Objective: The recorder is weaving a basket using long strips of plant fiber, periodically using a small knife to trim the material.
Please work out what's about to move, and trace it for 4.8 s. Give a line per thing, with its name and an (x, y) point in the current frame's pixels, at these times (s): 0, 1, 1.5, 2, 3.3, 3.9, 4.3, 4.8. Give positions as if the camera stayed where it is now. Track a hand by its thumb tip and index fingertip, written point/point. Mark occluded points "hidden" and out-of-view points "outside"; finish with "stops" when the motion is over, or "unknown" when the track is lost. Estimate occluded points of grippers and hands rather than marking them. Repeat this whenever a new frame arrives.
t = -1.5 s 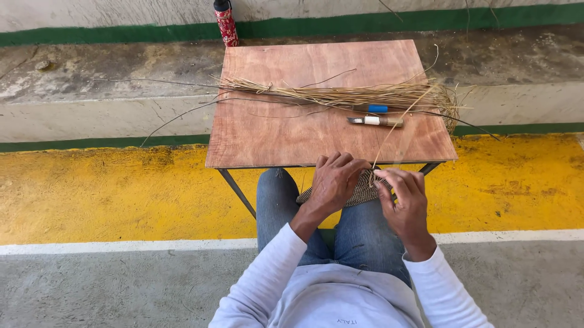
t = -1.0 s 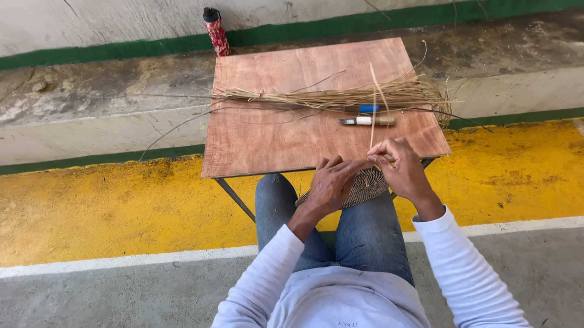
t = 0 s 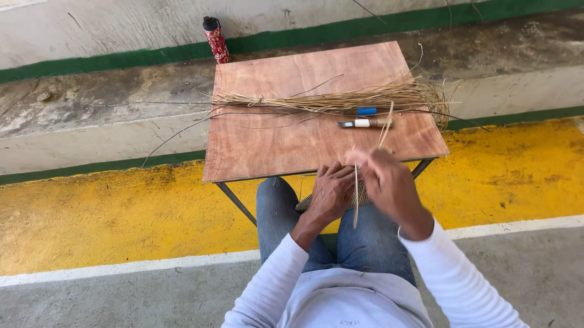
long pale fiber weaving strip: (383, 135) (393, 166) (382, 161) (387, 162) (403, 141) (361, 238) (395, 251) (474, 210)
left hand: (355, 185)/(366, 171) (355, 178)/(357, 172) (357, 175)/(359, 167) (357, 172)/(357, 167) (355, 188)/(357, 177) (357, 207)/(340, 200) (358, 203)/(347, 192) (359, 197)/(356, 189)
right hand: (360, 162)/(351, 152) (369, 166)/(369, 156) (370, 182)/(370, 173) (353, 200)/(355, 185) (395, 178)/(391, 172) (373, 207)/(377, 199) (378, 207)/(380, 198) (383, 198)/(384, 191)

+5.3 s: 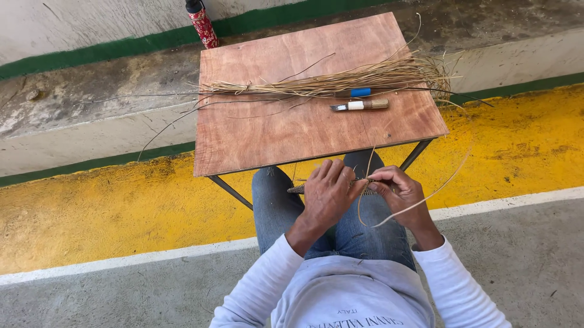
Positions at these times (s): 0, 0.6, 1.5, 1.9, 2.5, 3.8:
long pale fiber weaving strip: (438, 189) (423, 152) (392, 107) (388, 95) (353, 182) (389, 164)
left hand: (366, 183)/(350, 178) (361, 166)/(363, 163) (356, 173)/(367, 159) (354, 165)/(366, 153) (354, 161)/(365, 149) (354, 172)/(357, 165)
right hand: (371, 187)/(372, 179) (366, 178)/(378, 162) (375, 150)/(382, 147) (374, 152)/(379, 146) (355, 256)/(340, 260) (364, 160)/(361, 160)

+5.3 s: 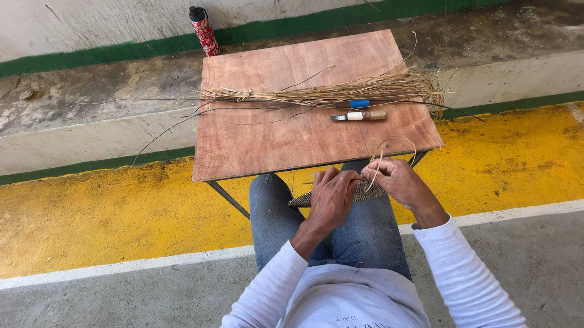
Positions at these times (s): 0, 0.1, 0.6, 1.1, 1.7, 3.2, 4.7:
round woven basket piece: (356, 193) (356, 192) (356, 189) (350, 182) stops
long pale fiber weaving strip: (377, 166) (376, 166) (370, 167) (359, 166) (350, 181) (378, 99) (345, 204)
left hand: (358, 185)/(358, 179) (359, 186)/(358, 180) (358, 177)/(357, 174) (349, 168)/(349, 162) (346, 166)/(347, 160) (350, 177)/(365, 160) (351, 164)/(349, 163)
right hand: (364, 174)/(362, 177) (364, 175)/(363, 180) (378, 164)/(377, 149) (359, 191)/(359, 189) (331, 242)/(327, 228) (366, 139)/(364, 138) (326, 299)/(325, 294)

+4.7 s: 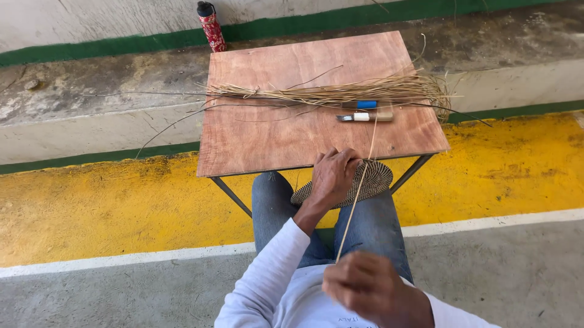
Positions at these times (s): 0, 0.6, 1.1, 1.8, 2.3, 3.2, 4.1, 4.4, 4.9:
round woven basket piece: (356, 183) (357, 185) (357, 187) (360, 187) (362, 189) (356, 187) (356, 187) (360, 189) (342, 191)
long pale fiber weaving strip: (355, 200) (394, 176) (395, 169) (387, 166) (391, 148) (404, 171) (440, 212) (408, 230) (346, 202)
left hand: (360, 162)/(358, 161) (358, 171)/(364, 164) (359, 174)/(363, 166) (365, 170)/(366, 165) (361, 180)/(381, 164) (361, 172)/(376, 162) (363, 178)/(365, 172) (366, 181)/(364, 173) (337, 182)/(328, 176)
right hand: (330, 294)/(330, 288) (376, 154)/(377, 149) (375, 159)/(374, 154) (393, 177)/(401, 168) (380, 151)/(385, 151) (476, 178)/(472, 179) (410, 172)/(408, 166) (395, 166)/(395, 158) (377, 116)/(371, 113)

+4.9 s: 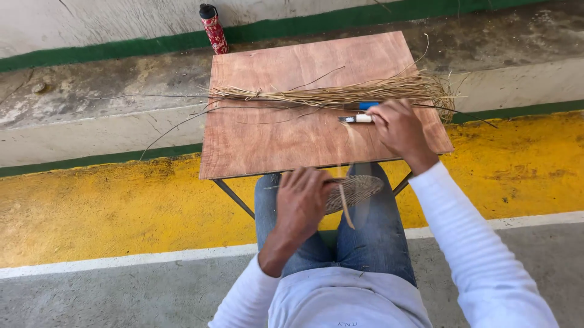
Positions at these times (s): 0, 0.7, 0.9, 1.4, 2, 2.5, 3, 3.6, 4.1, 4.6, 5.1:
round woven basket piece: (342, 194) (340, 182) (347, 180) (360, 182) (359, 186) (361, 188) (357, 192) (360, 198) (366, 193) stops
long pale fiber weaving strip: (346, 205) (352, 115) (361, 123) (383, 158) (405, 158) (404, 166) (389, 168) (412, 179) (438, 183) (394, 152) (389, 164)
blue-handled tool: (368, 106) (367, 100) (386, 103) (390, 208) (387, 224) (386, 223) (400, 215) (403, 203) (418, 193) (423, 172) (434, 194)
left hand: (336, 185)/(327, 179) (336, 165)/(331, 155) (348, 163)/(340, 157) (366, 176)/(361, 167) (368, 185)/(364, 181) (368, 189)/(363, 184) (361, 187)/(357, 181) (364, 194)/(360, 190) (380, 183)/(382, 178) (377, 180)/(378, 175) (379, 173)/(376, 172)
right hand: (376, 116)/(370, 114) (363, 108)/(363, 96) (377, 106)/(382, 88) (383, 206)/(385, 193) (382, 203)/(374, 192) (380, 203)/(374, 192) (389, 214)/(389, 204) (379, 196)/(382, 191) (397, 179)/(400, 176) (399, 162)/(397, 159) (412, 179)/(409, 173)

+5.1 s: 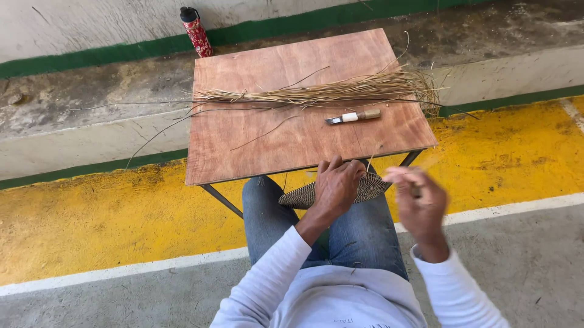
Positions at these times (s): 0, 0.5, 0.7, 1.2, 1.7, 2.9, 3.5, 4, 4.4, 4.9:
long pale fiber weaving strip: (372, 164) (381, 206) (382, 227) (407, 250) (382, 219) (423, 199) (432, 207) (427, 207) (431, 212) (419, 198)
blue-handled tool: (415, 191) (574, 190) (516, 185) (432, 179) (387, 175) (396, 180) (396, 194) (396, 181) (395, 182) (399, 199)
left hand: (364, 173)/(361, 172) (362, 177)/(362, 174) (359, 177)/(361, 173) (358, 178)/(357, 163) (357, 176)/(356, 175) (359, 188)/(362, 182) stops
right hand: (395, 177)/(392, 172) (495, 144)/(471, 138) (379, 157)/(377, 149) (384, 149)/(381, 144) (366, 166)/(364, 164) (375, 175)/(372, 172) (374, 173)/(371, 173) (375, 175)/(372, 174) (374, 178)/(371, 175) (370, 179)/(365, 181)

